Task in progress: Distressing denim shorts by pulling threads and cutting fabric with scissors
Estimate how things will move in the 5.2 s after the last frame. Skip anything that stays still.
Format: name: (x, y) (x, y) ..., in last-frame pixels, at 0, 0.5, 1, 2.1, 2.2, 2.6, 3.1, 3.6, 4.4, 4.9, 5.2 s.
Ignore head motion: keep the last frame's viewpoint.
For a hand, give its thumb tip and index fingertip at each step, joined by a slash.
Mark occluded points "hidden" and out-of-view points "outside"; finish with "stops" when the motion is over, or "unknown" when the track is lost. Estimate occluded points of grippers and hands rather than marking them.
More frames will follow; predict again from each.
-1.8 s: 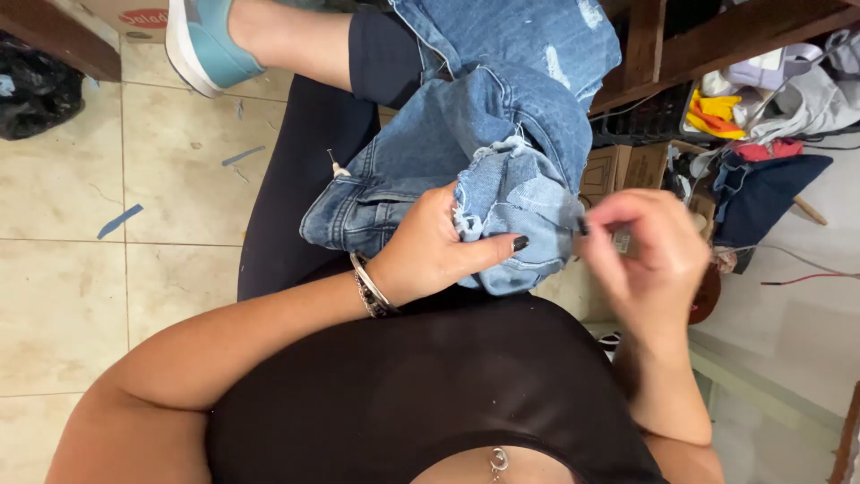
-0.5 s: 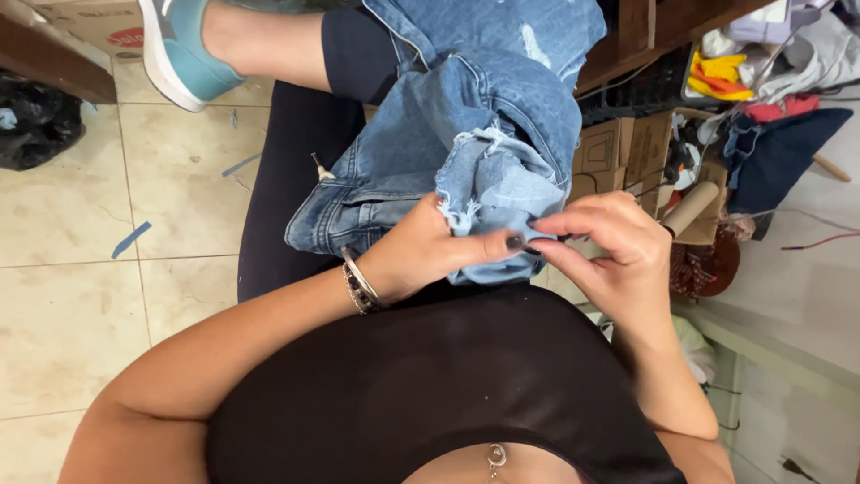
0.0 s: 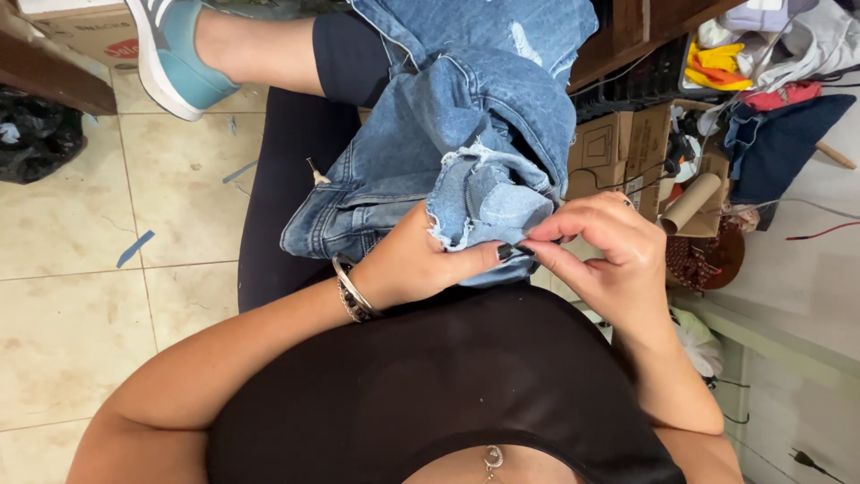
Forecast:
blue distressed denim shorts: (464, 145) (460, 144) (453, 122) (467, 130) (469, 133) (473, 135) (469, 138) (474, 133) (469, 132) stops
left hand: (507, 251)/(518, 212) (503, 254)/(514, 210) (507, 250)/(498, 258) (539, 289)/(557, 269) (541, 287)/(553, 277) (531, 285)/(531, 289) (535, 287)/(525, 295) (537, 289)/(542, 258) (543, 290)/(549, 253) (538, 285)/(546, 261) (519, 227)/(555, 170)
right hand: (524, 243)/(537, 236) (555, 223)/(576, 199) (576, 224)/(586, 208) (610, 262)/(614, 251) (582, 271)/(595, 259) (576, 267)/(586, 261) (626, 239)/(649, 230) (597, 262)/(592, 256) (583, 275)/(611, 256) (630, 242)/(680, 253) (558, 378)/(570, 277)

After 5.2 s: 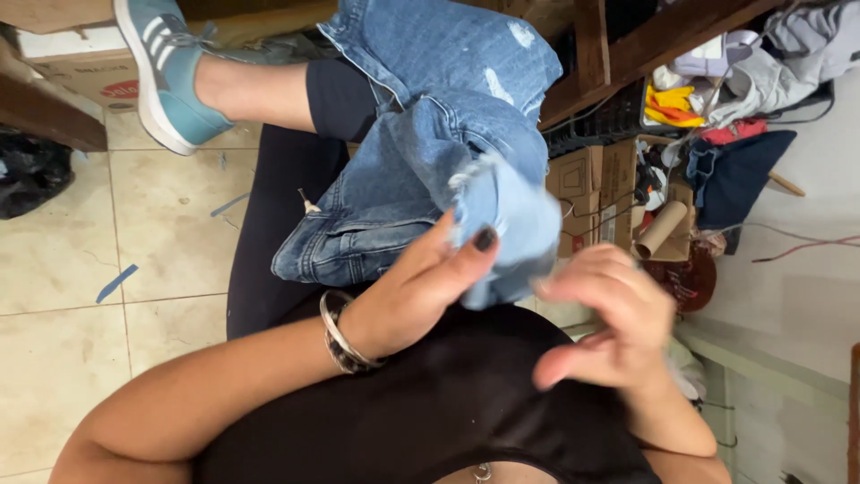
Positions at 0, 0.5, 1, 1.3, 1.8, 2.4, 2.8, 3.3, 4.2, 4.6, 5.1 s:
blue distressed denim shorts: (446, 161) (508, 108) (489, 157) (439, 163) (431, 162) (422, 152) (418, 151) stops
left hand: (495, 242)/(525, 194) (546, 230)/(557, 146) (473, 99)/(502, 90) (461, 265)/(455, 263) (513, 226)/(540, 214) (476, 242)/(520, 170) stops
right hand: (538, 385)/(545, 290) (682, 239)/(666, 196) (582, 180)/(577, 202) (593, 172)/(588, 172) (581, 195)/(581, 199) (503, 221)/(506, 196) (500, 222)/(505, 194) (498, 223)/(509, 209) (495, 222)/(506, 195) (494, 221)/(508, 204) (494, 222)/(515, 182)

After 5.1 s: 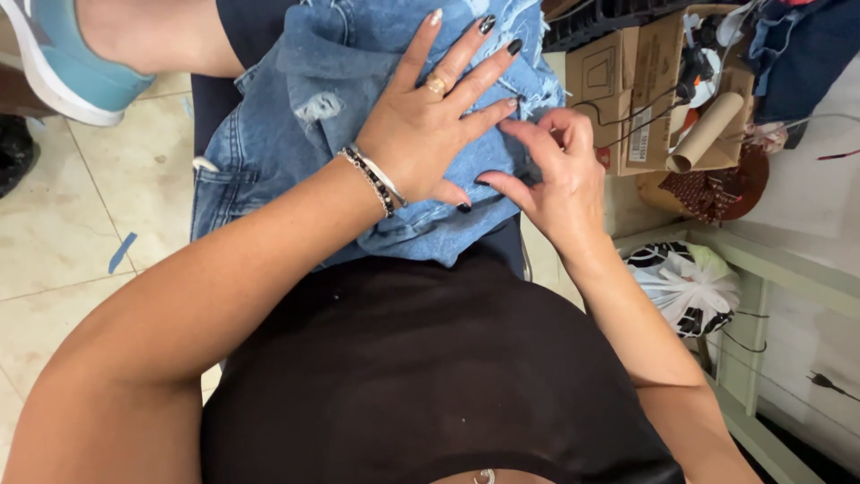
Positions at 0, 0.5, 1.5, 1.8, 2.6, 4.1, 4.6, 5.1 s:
blue distressed denim shorts: (365, 91) (366, 89) (375, 76) (375, 76) (375, 73) stops
right hand: (482, 181)/(509, 122) (484, 179)/(509, 160) (486, 180)/(515, 164) (486, 179)/(519, 157) (490, 177)/(511, 168) (485, 184)/(496, 160) (498, 144)/(502, 148) (483, 194)/(500, 179)

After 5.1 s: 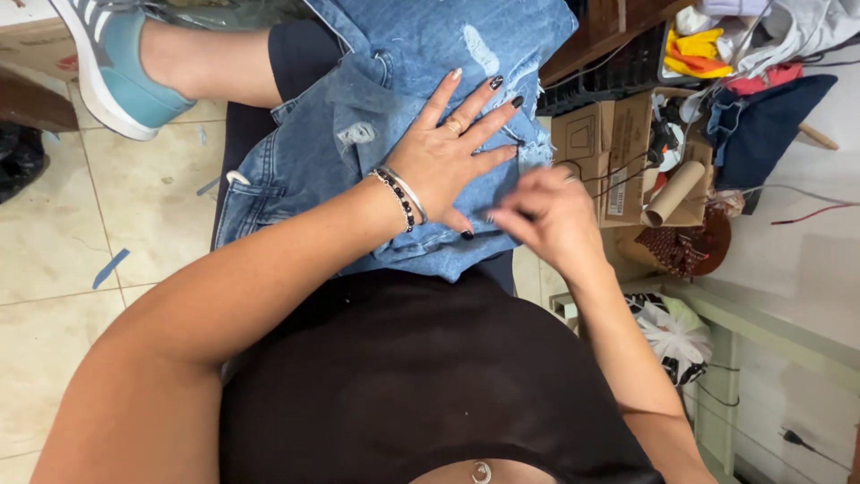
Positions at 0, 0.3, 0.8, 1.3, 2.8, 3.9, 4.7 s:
blue distressed denim shorts: (395, 114) (395, 114) (386, 120) (378, 131) stops
right hand: (487, 219)/(502, 209) (479, 231)/(499, 235) (463, 246)/(490, 239) (461, 230)/(470, 194) (462, 230)/(478, 215) (469, 225)/(476, 187) (463, 264)/(482, 258)

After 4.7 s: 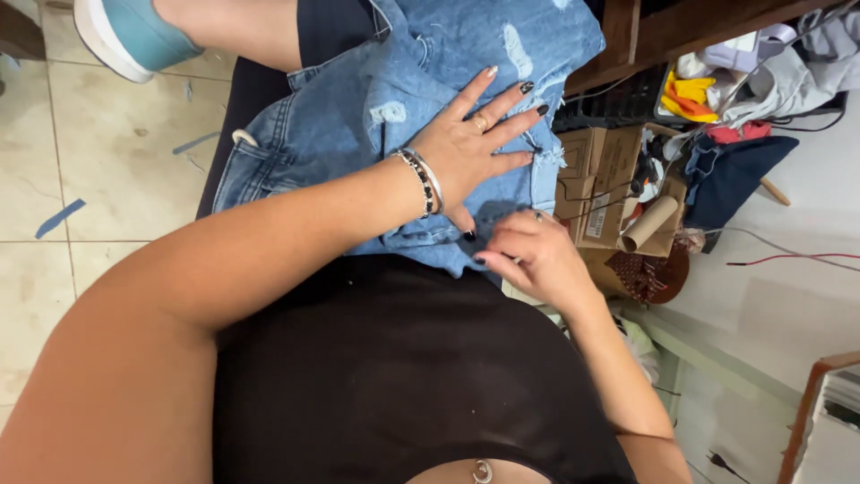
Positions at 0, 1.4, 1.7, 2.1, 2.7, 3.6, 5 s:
blue distressed denim shorts: (408, 108) (427, 125) (445, 119) (435, 121) (441, 121) (423, 123) (407, 129)
left hand: (470, 236)/(532, 156) (527, 290)/(498, 296) (431, 237)/(449, 196) (452, 229)/(460, 220) (487, 230)/(522, 161) (477, 240)/(522, 158) (475, 240)/(517, 156)
right hand: (477, 257)/(493, 254) (550, 172)/(564, 160) (586, 169)/(579, 169) (605, 167)/(620, 163) (495, 252)/(490, 241) (484, 236)/(504, 240) (486, 247)/(502, 240)

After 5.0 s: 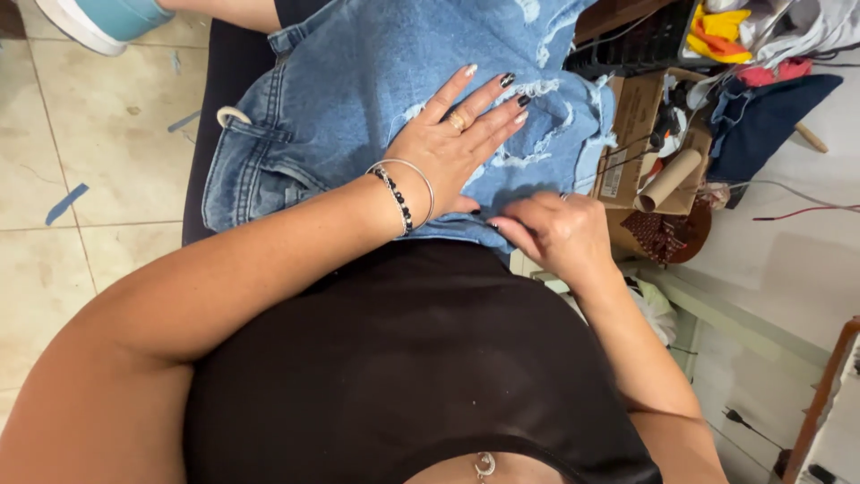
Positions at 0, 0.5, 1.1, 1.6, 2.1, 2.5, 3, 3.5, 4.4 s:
right hand: (491, 220)/(509, 212) (494, 229)/(502, 178) (497, 232)/(505, 225) (501, 225)/(498, 184) (507, 226)/(512, 199) (516, 222)/(532, 175) (515, 220)/(522, 185) (519, 219)/(525, 194) (538, 209)/(547, 216)

